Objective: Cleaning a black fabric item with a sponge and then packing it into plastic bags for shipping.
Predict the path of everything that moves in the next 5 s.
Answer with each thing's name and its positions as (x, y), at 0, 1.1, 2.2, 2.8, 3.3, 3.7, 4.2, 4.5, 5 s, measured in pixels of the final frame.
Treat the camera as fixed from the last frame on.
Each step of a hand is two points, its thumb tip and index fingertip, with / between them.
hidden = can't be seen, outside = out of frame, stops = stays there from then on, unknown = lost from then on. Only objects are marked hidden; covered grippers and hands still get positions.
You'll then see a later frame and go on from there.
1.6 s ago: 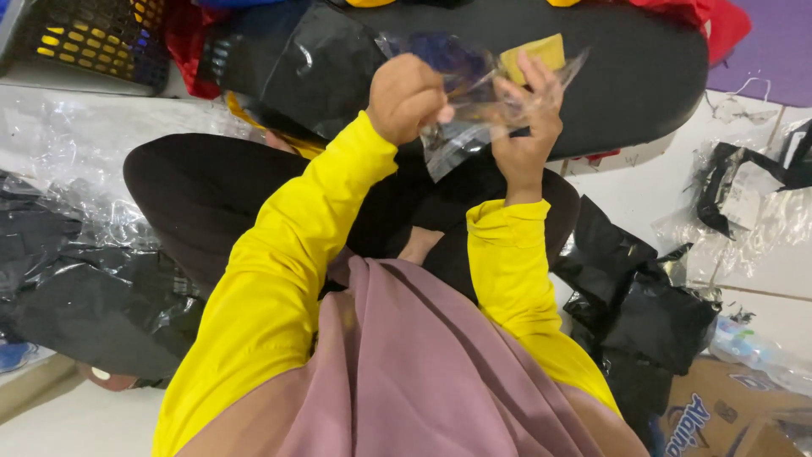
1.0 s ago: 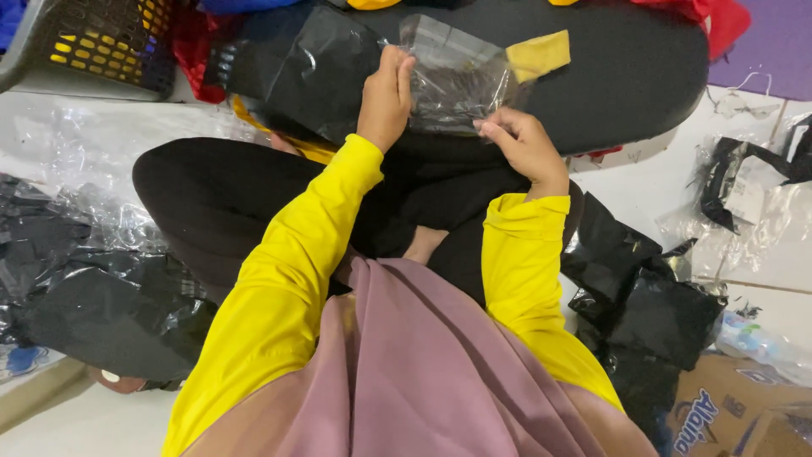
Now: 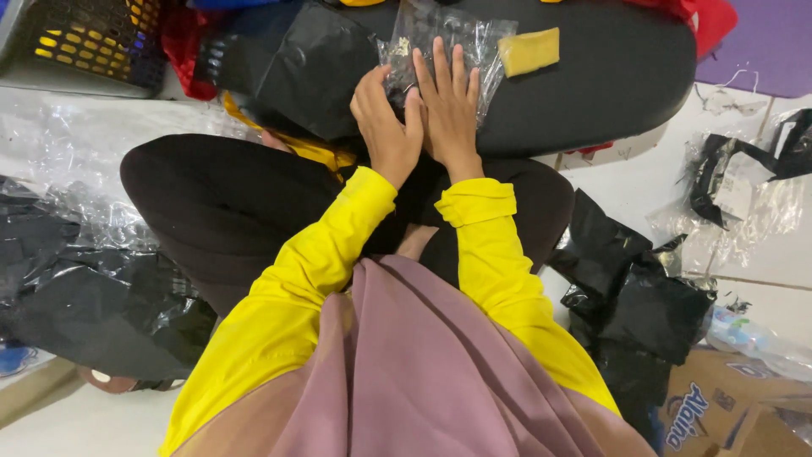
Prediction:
black fabric item in clear plastic bag: (444, 66) (476, 103) (458, 108) (441, 120) (422, 117) (416, 137) (439, 176) (451, 189) hidden
black plastic mailer bag: (315, 71) (342, 75) (326, 72) (298, 66) (310, 70) (319, 75) (359, 85) (378, 92) (376, 81)
yellow sponge: (529, 52) (537, 73) stops
left hand: (408, 90)/(390, 69) (377, 92)/(367, 59) (367, 121)/(363, 109) (331, 91)/(334, 100) (361, 95)/(362, 99) (375, 97)/(376, 101) (407, 146)/(411, 151) (430, 175)/(432, 175) (451, 165)/(454, 165)
right hand: (411, 93)/(417, 50) (484, 101)/(487, 83) (468, 101)/(475, 78) (450, 113)/(454, 87) (433, 116)/(438, 105) (416, 133)/(416, 106) (429, 128)/(426, 103) (448, 147)/(437, 118) (444, 146)/(430, 122)

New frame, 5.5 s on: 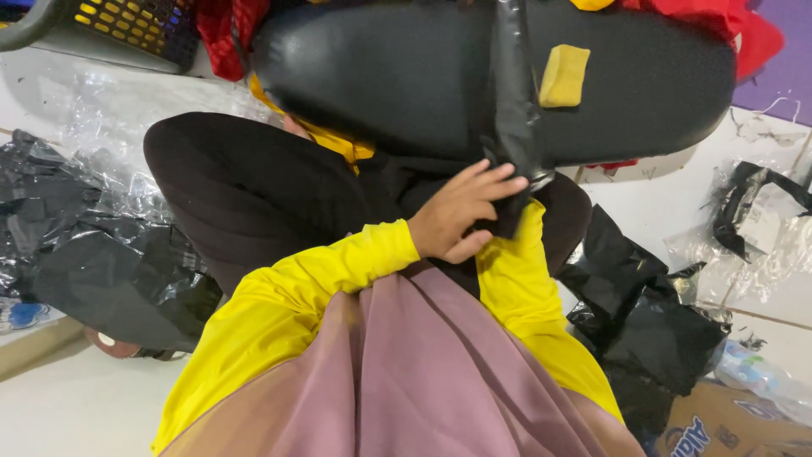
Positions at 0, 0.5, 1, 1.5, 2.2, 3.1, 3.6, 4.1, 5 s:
black plastic mailer bag: (514, 108) (452, 80) (448, 88) (435, 112) (448, 99) (470, 90) (459, 77) (457, 77) (457, 87)
left hand: (490, 230)/(495, 218) (391, 124)/(409, 120) (407, 129)/(420, 127) (404, 149)/(408, 140) (393, 110)/(400, 108) (479, 117)/(484, 64) (482, 105)/(482, 55) (473, 115)/(478, 60) (429, 79)/(422, 76)
right hand: (436, 164)/(422, 146) (421, 181)/(405, 166) (501, 150)/(477, 130) (456, 189)/(451, 162) (493, 127)/(481, 136) (496, 109)/(517, 100) (468, 90)/(496, 51) (471, 83)/(491, 48) (524, 85)/(558, 55)

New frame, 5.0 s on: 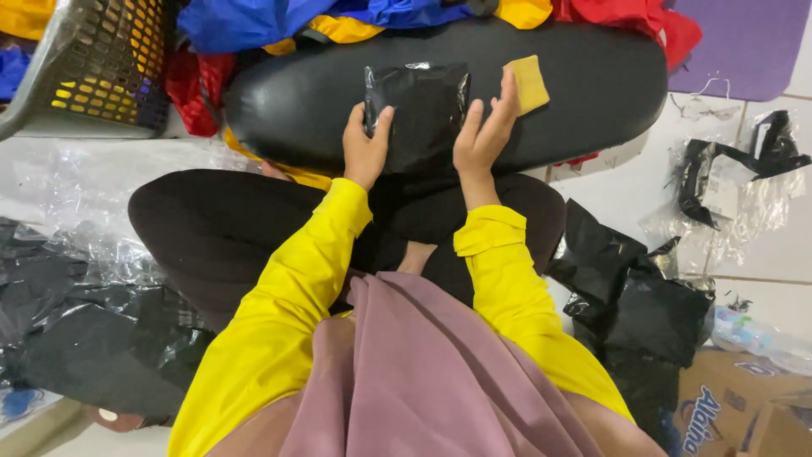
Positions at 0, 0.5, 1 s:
right hand: (477, 104)/(501, 73) (392, 120)/(387, 86) (442, 99)/(465, 67)

